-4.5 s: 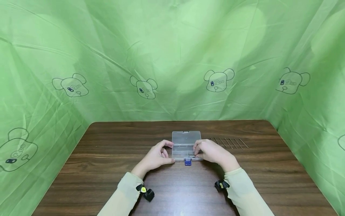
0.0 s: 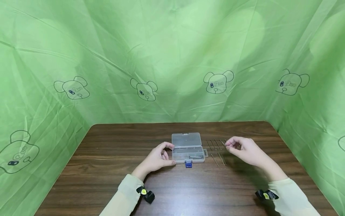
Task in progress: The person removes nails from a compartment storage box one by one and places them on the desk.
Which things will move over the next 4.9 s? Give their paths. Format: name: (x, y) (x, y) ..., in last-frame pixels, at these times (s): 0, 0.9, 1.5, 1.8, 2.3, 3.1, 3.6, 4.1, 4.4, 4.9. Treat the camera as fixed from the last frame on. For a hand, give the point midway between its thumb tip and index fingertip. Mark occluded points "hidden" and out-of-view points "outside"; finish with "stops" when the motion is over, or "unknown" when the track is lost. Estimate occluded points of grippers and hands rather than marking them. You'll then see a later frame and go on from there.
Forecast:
thin metal nail: (225, 145) (229, 158) stops
thin metal nail: hidden hidden hidden hidden hidden hidden hidden (195, 158) (194, 151) (202, 145)
right hand: (227, 147) (230, 160) (228, 156) (210, 154) (194, 157) (195, 160) (194, 160) (195, 160) (195, 155) (203, 147)

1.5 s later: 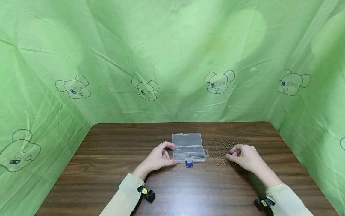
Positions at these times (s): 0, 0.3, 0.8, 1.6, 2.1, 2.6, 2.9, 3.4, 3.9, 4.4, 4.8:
thin metal nail: hidden hidden hidden hidden hidden (195, 158) (195, 151) (203, 145) (226, 143) (236, 155) (236, 157)
right hand: (229, 156) (211, 154) (195, 157) (195, 159) (195, 160) (196, 159) (195, 154) (204, 147) (227, 145) (235, 156) (235, 158)

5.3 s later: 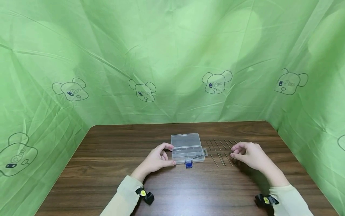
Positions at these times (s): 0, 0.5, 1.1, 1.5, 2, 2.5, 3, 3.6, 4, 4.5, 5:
thin metal nail: hidden hidden hidden hidden hidden hidden (194, 158) (194, 157) (196, 150) (203, 144) (222, 143)
right hand: (231, 154) (205, 150) (194, 157) (194, 159) (195, 160) (197, 161) (195, 161) (196, 157) (197, 151) (204, 146) (225, 147)

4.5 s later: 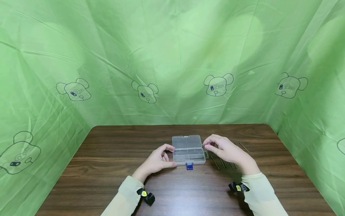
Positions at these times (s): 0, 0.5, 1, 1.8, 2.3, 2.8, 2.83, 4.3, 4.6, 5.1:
thin metal nail: (204, 145) (223, 145) (238, 148) (239, 159) stops
right hand: (205, 147) (225, 149) (239, 152) (240, 161) (241, 163) (240, 164) (240, 164) (220, 137) (201, 145) (194, 157)

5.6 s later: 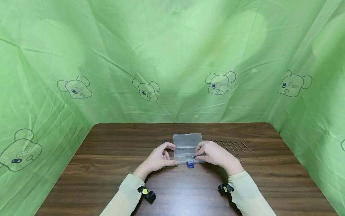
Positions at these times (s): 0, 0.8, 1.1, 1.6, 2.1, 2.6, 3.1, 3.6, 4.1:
thin metal nail: (196, 158) (196, 158) (197, 158) (196, 157) (198, 150) (216, 145) (239, 146) (247, 155) (246, 158)
right hand: (195, 159) (196, 160) (197, 160) (197, 160) (199, 154) (217, 147) (239, 150) (248, 157) (247, 159)

